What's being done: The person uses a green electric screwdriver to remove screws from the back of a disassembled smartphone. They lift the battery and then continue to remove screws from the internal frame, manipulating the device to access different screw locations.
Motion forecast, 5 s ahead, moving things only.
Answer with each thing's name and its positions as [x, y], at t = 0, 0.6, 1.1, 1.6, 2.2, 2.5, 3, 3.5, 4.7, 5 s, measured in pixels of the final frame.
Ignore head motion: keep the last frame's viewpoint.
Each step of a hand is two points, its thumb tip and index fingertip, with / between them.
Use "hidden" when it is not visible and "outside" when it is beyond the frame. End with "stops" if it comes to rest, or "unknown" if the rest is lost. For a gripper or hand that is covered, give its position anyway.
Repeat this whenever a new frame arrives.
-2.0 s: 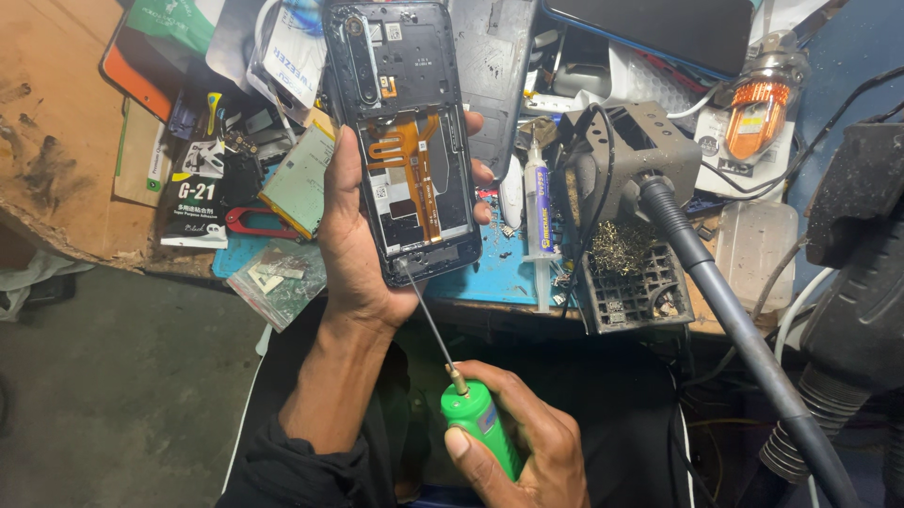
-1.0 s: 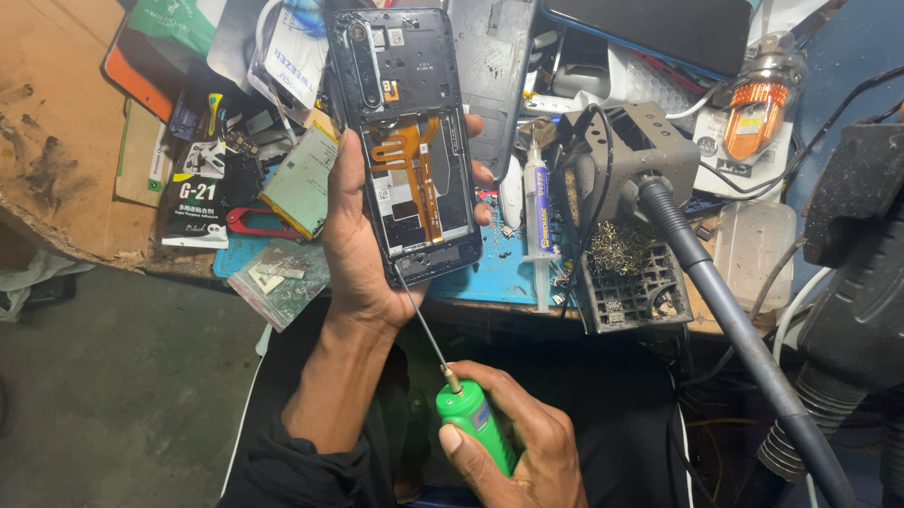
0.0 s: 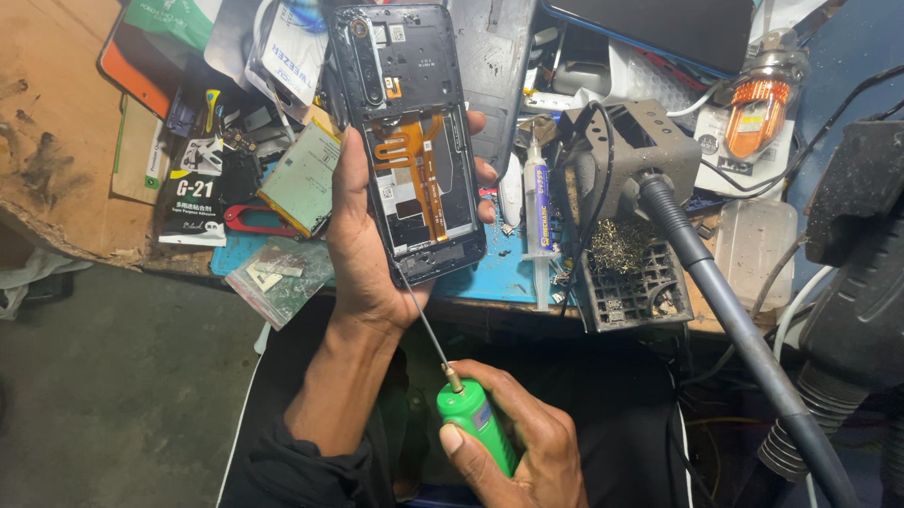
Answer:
opened black smartphone: [408, 143] [415, 144] [419, 147] [419, 149] [417, 148] [416, 149] [418, 149] [419, 150] [428, 153] [429, 154]
left hand: [339, 139]/[441, 114] [343, 140]/[454, 122] [347, 143]/[456, 122] [349, 142]/[459, 127] [347, 144]/[454, 124] [348, 146]/[452, 122] [348, 146]/[453, 126] [351, 147]/[456, 125] [358, 148]/[474, 138] [362, 152]/[471, 127]

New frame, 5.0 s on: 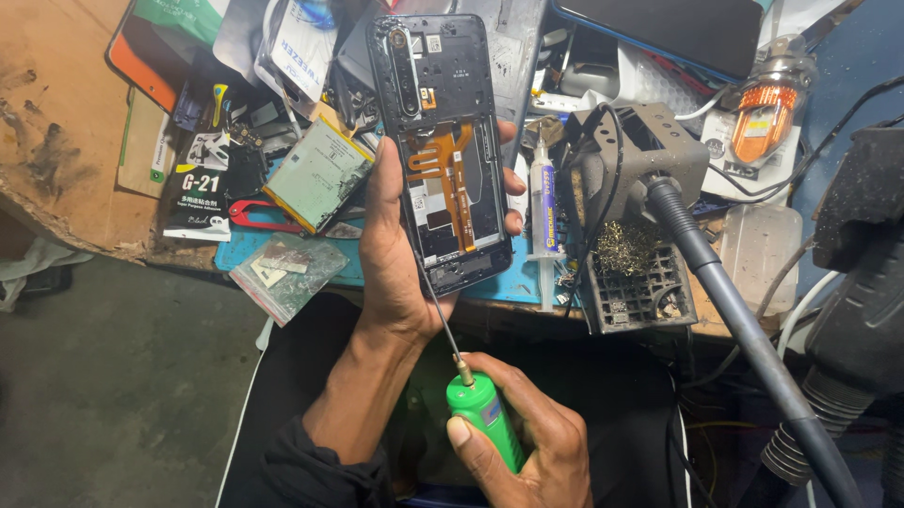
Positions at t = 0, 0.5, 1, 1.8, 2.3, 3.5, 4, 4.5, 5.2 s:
opened black smartphone: [439, 152] [423, 148] [418, 147] [427, 148] [409, 143] [400, 139] [404, 140] [393, 137] [396, 136]
green electric screwdriver: [480, 412] [481, 415] [476, 420] [477, 419] [489, 412] [488, 416] [475, 423] [504, 408] [517, 401]
left hand: [373, 149]/[482, 126] [355, 142]/[466, 129] [352, 143]/[452, 120] [361, 145]/[460, 124] [337, 137]/[442, 113] [328, 135]/[437, 106] [330, 135]/[438, 110] [320, 134]/[429, 103] [318, 130]/[434, 104]
right hand: [455, 424]/[467, 361] [454, 426]/[466, 362] [452, 432]/[466, 365] [451, 431]/[466, 364] [463, 421]/[476, 362] [463, 425]/[478, 366] [449, 430]/[462, 371] [474, 401]/[490, 356] [494, 400]/[506, 341]

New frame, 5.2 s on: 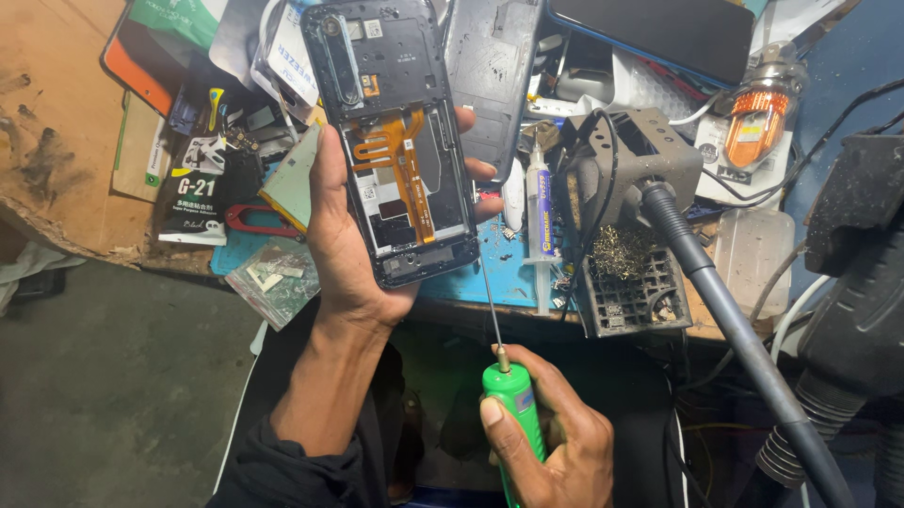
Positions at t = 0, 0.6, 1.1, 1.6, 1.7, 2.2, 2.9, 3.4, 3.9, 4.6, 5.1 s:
opened black smartphone: [391, 140] [405, 143] [391, 164] [404, 244] [395, 242] [391, 246] [393, 246] [391, 246] [394, 246] stops
green electric screwdriver: [513, 405] [518, 403] [510, 404] [512, 401] [509, 402] [508, 388] [506, 387] [509, 388] [497, 390] [480, 386] [466, 385]
left hand: [313, 134]/[429, 108] [336, 126]/[449, 106] [412, 182]/[376, 130] [392, 243]/[381, 189] [384, 241]/[373, 190] [384, 243]/[373, 194] [386, 240]/[377, 198] [384, 240]/[372, 197] [387, 240]/[374, 203] [386, 245]/[374, 205] [391, 242]/[387, 200]
right hand: [489, 403]/[502, 344] [495, 398]/[508, 340] [499, 408]/[500, 345] [498, 400]/[503, 344] [491, 404]/[498, 347] [487, 375]/[497, 325] [485, 376]/[497, 329] [486, 378]/[498, 322] [472, 381]/[485, 326] [453, 382]/[467, 331] [435, 382]/[449, 330]

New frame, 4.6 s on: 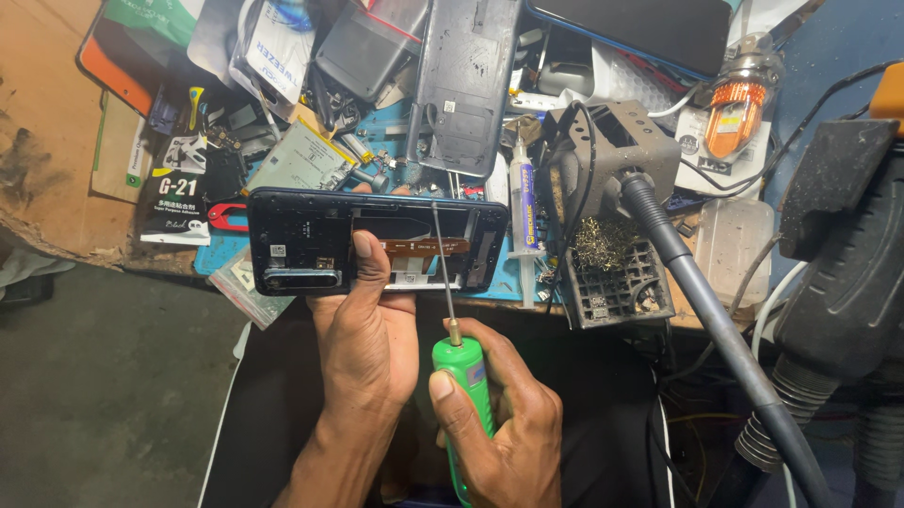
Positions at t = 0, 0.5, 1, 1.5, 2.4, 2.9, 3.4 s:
green electric screwdriver: [463, 381] [449, 380] [442, 373] [451, 371] [494, 381] [500, 383] [498, 388]
right hand: [436, 376]/[451, 326] [418, 377]/[433, 325] [405, 376]/[429, 317] [418, 367]/[439, 312] [466, 365]/[488, 317] [473, 368]/[494, 319] [472, 372]/[490, 323]

